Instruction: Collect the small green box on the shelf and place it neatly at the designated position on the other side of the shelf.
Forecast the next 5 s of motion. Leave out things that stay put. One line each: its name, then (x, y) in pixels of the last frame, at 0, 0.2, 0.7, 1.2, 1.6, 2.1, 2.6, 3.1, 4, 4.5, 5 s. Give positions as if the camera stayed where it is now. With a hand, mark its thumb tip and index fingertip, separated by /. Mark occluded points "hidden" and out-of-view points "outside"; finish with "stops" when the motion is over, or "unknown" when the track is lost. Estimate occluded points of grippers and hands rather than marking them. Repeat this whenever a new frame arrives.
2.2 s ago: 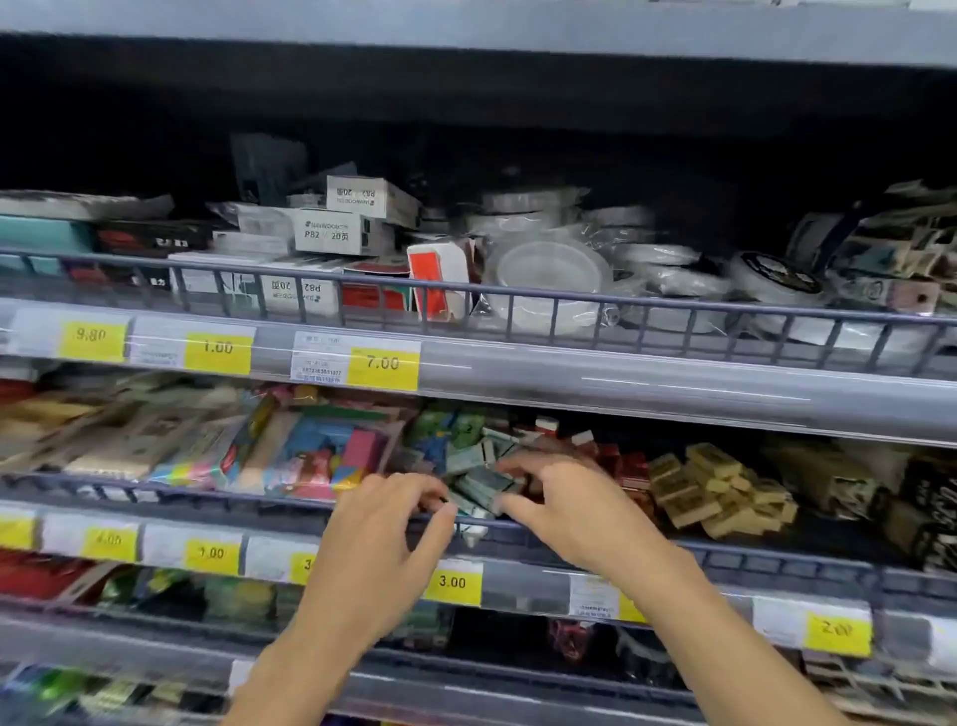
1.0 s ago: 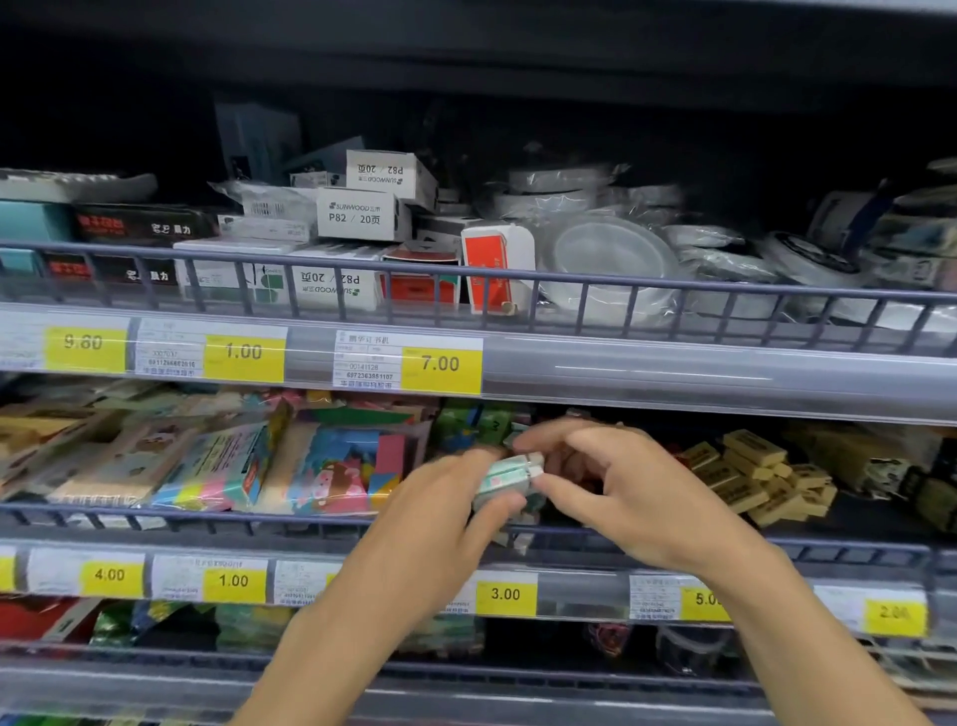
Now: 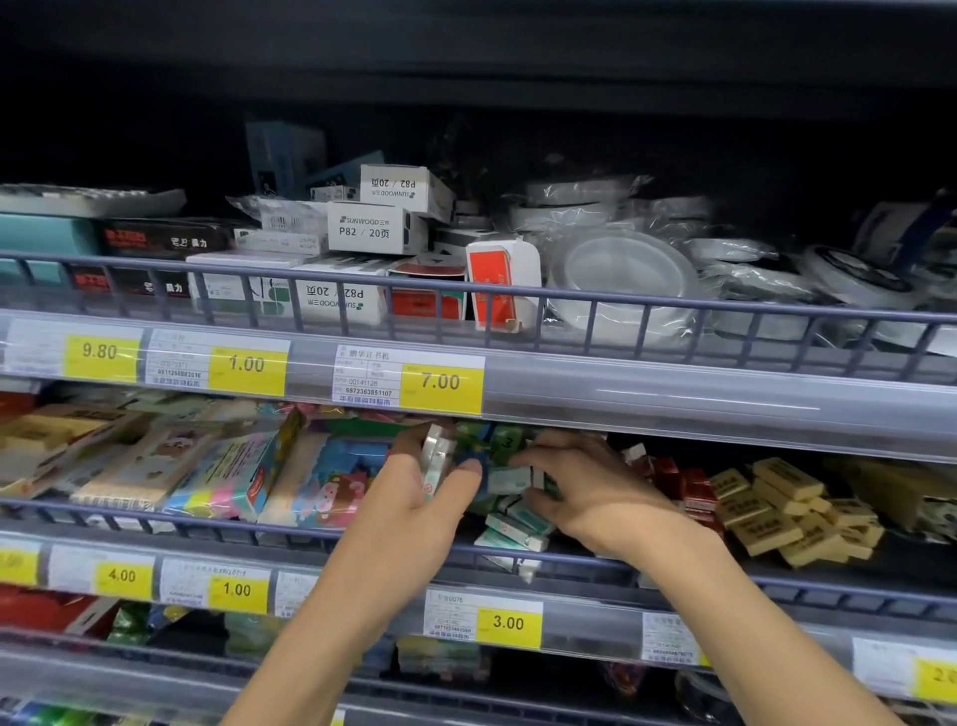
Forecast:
bunch of small green-and-white boxes: (437, 458) (430, 463) (435, 459) (422, 468) (419, 470) (432, 478) (422, 485) (414, 483) (425, 487) (411, 486) (413, 486)
small green-and-white box: (513, 479) (500, 444) hidden hidden hidden hidden hidden hidden hidden hidden hidden
small green-and-white box: hidden hidden hidden (507, 522) (501, 476) hidden hidden hidden hidden hidden hidden
small green-and-white box: hidden hidden hidden hidden (506, 554) (506, 554) (506, 554) (506, 554) (504, 552) (503, 550) (514, 468)
left hand: (474, 455)/(421, 497) (482, 462)/(435, 491) (474, 458)/(456, 470) (457, 457)/(449, 471) (456, 459)/(460, 453) (477, 454)/(469, 464) (470, 476)/(454, 486) (458, 459)/(453, 476) (482, 473)/(465, 470) (449, 471)/(446, 475) (454, 472)/(447, 464)
right hand: (521, 486)/(499, 456) (514, 468)/(512, 435) (468, 524)/(461, 505) (502, 532)/(518, 520) (518, 484)/(504, 478) (479, 507)/(454, 494) (520, 511)/(528, 500) (530, 533)/(509, 509) (481, 501)/(461, 485) (494, 541)/(495, 528) (497, 458)/(506, 450)

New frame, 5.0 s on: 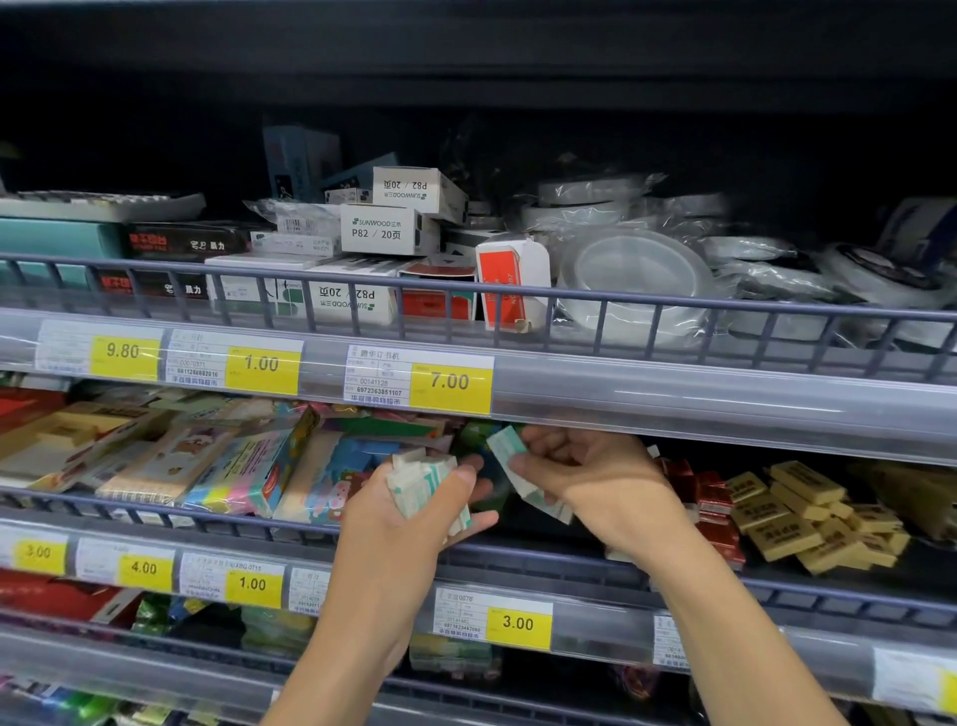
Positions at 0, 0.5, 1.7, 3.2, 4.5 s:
bunch of small green-and-white boxes: (423, 485) (438, 481) (440, 485) outside outside
small green-and-white box: hidden hidden (551, 491) outside outside
left hand: (464, 472)/(457, 463) (478, 469)/(470, 455) (485, 480)/(474, 471) outside outside
right hand: (506, 458)/(515, 450) (491, 486)/(482, 469) (548, 463)/(556, 458) outside outside

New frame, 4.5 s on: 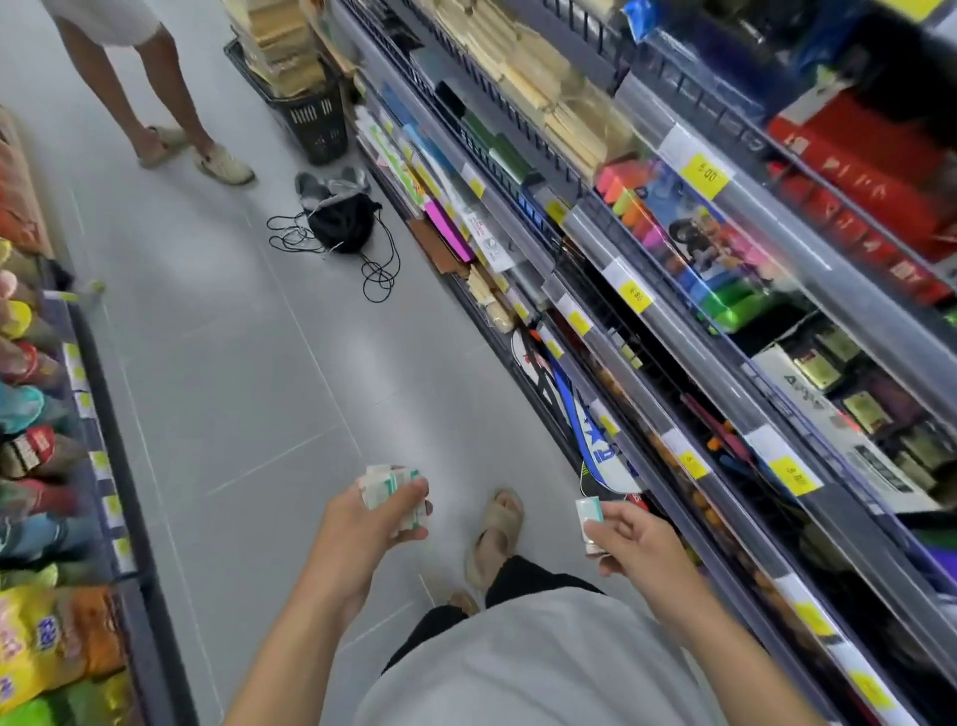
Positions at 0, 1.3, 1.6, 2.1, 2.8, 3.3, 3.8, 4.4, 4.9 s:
bunch of small green-and-white boxes: (390, 489) outside outside outside outside outside outside outside outside
small green-and-white box: (592, 524) (612, 79) outside outside outside outside outside hidden hidden
left hand: (421, 484)/(419, 483) outside outside outside outside outside outside outside outside
right hand: (587, 528)/(580, 518) (606, 86)/(634, 44) outside outside outside outside outside outside outside

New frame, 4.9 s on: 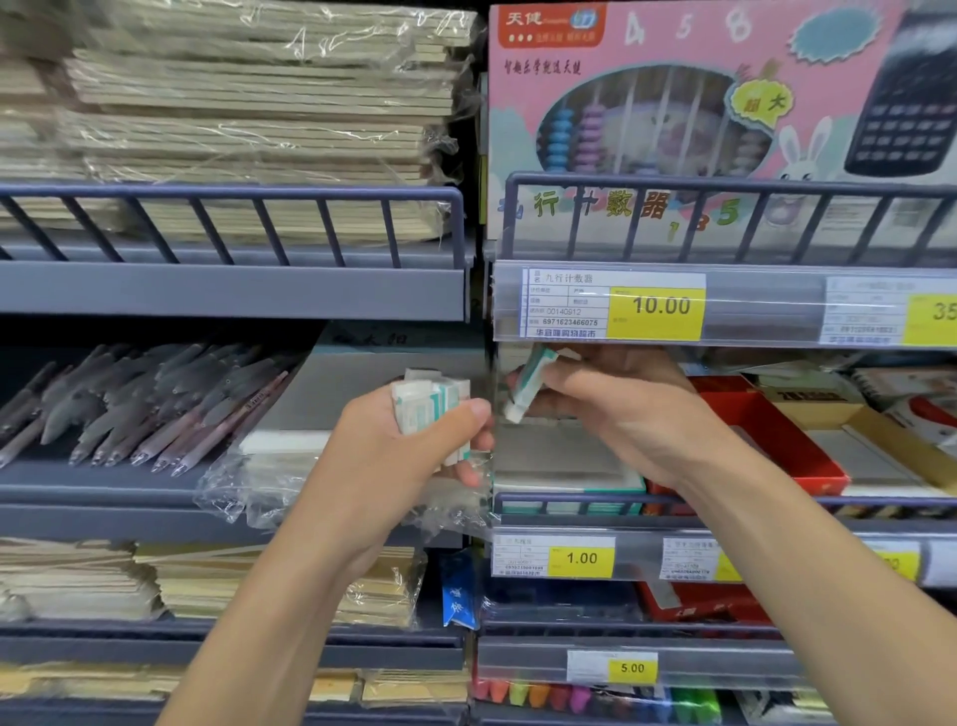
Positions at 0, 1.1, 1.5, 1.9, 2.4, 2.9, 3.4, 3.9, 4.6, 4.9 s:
bunch of small green-and-white boxes: (431, 407) (427, 402) (447, 408) (423, 409) (411, 404) (428, 403) (428, 402) (433, 404) (453, 409) (448, 409)
small green-and-white box: (529, 383) (524, 431) hidden hidden hidden hidden hidden hidden hidden hidden
small green-and-white box: hidden hidden hidden (488, 422) (538, 398) (588, 394) (572, 427) (560, 429) hidden hidden
left hand: (478, 408)/(470, 410) (472, 402)/(465, 406) (498, 406)/(489, 418) (481, 410)/(470, 409) (463, 397)/(445, 409) (480, 398)/(467, 406) (477, 396)/(466, 412) (488, 393)/(476, 417) (505, 404)/(492, 415) (489, 376)/(514, 396)
right hand: (535, 373)/(528, 347) (538, 433)/(527, 428) (498, 417)/(466, 359) (500, 428)/(490, 390) (556, 412)/(550, 388) (589, 394)/(587, 387) (578, 418)/(561, 426) (562, 434)/(548, 417) (510, 429)/(476, 374) (505, 438)/(493, 395)

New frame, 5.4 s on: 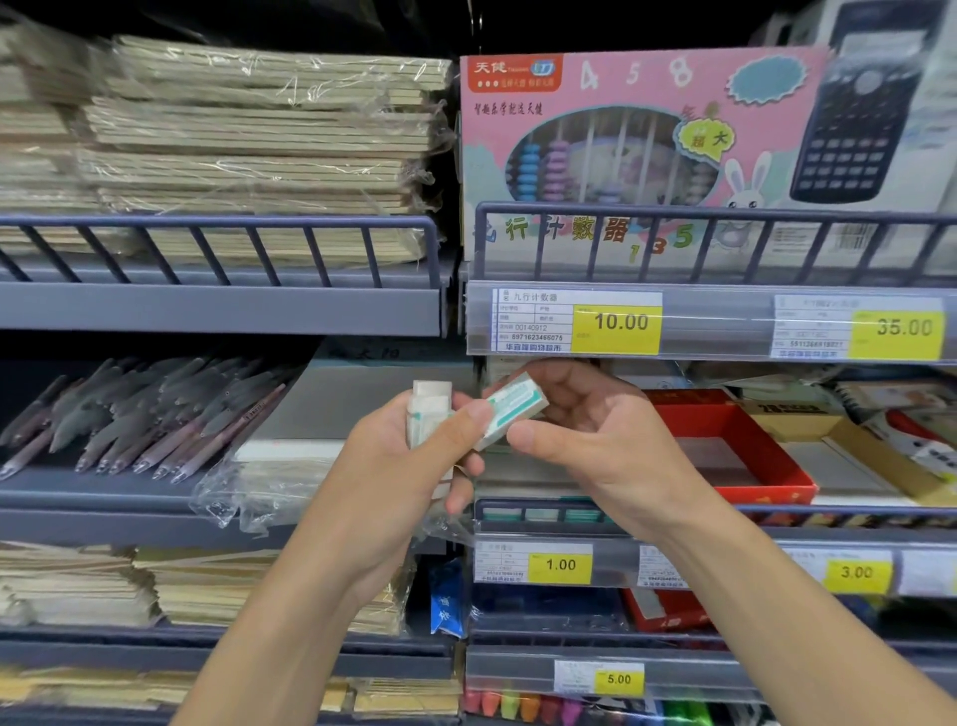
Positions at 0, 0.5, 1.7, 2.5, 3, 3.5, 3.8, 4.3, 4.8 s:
bunch of small green-and-white boxes: (429, 415) (404, 412) (437, 438) (421, 406) (411, 409) (417, 409) (433, 407) (447, 417) (430, 413)
small green-and-white box: (510, 409) (519, 427) hidden hidden hidden hidden hidden hidden hidden
small green-and-white box: hidden hidden (444, 431) (488, 428) (575, 412) (573, 445) (563, 452) hidden hidden
left hand: (483, 400)/(484, 409) (446, 406)/(435, 414) (429, 356)/(453, 433) (466, 400)/(456, 419) (431, 403)/(428, 410) (434, 408)/(441, 415) (445, 400)/(464, 414) (469, 408)/(476, 435) (454, 406)/(460, 442)
right hand: (509, 430)/(508, 382) (527, 438)/(516, 409) (444, 454)/(433, 397) (481, 443)/(470, 396) (579, 418)/(559, 398) (567, 458)/(555, 446) (563, 462)/(552, 460) (489, 434)/(454, 379) (495, 438)/(481, 403)

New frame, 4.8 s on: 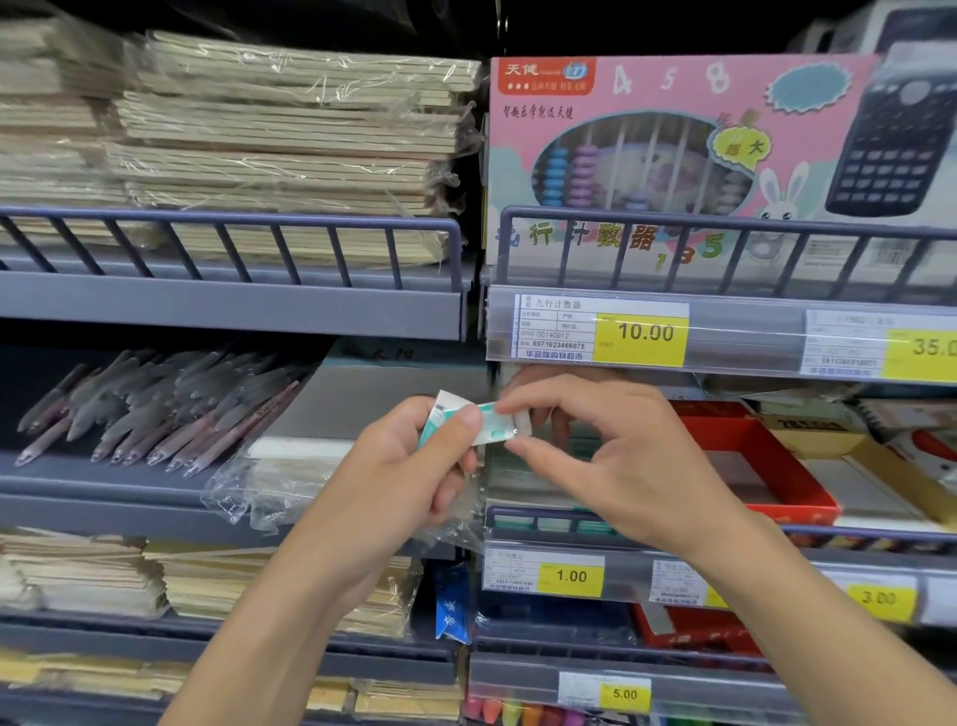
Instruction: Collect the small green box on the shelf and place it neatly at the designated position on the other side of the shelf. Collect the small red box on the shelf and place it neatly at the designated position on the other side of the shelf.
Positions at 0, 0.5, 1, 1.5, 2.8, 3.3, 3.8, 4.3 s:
bunch of small green-and-white boxes: (446, 418) (430, 416) (447, 422) (476, 411) (574, 490) (574, 491) (572, 528) hidden
small green-and-white box: (498, 424) (518, 481) (513, 493) hidden (532, 488) (532, 488) (532, 488) hidden
left hand: (471, 412)/(475, 448) (447, 428)/(459, 432) (467, 430)/(462, 420) (494, 417)/(486, 401) (537, 510)/(539, 513) (541, 510)/(544, 507) (473, 638)/(488, 612) outside
right hand: (511, 445)/(498, 409) (534, 479)/(532, 473) (525, 491)/(519, 480) (514, 447)/(522, 400) (585, 487)/(573, 481) (566, 473)/(561, 476) (609, 656)/(593, 632) outside

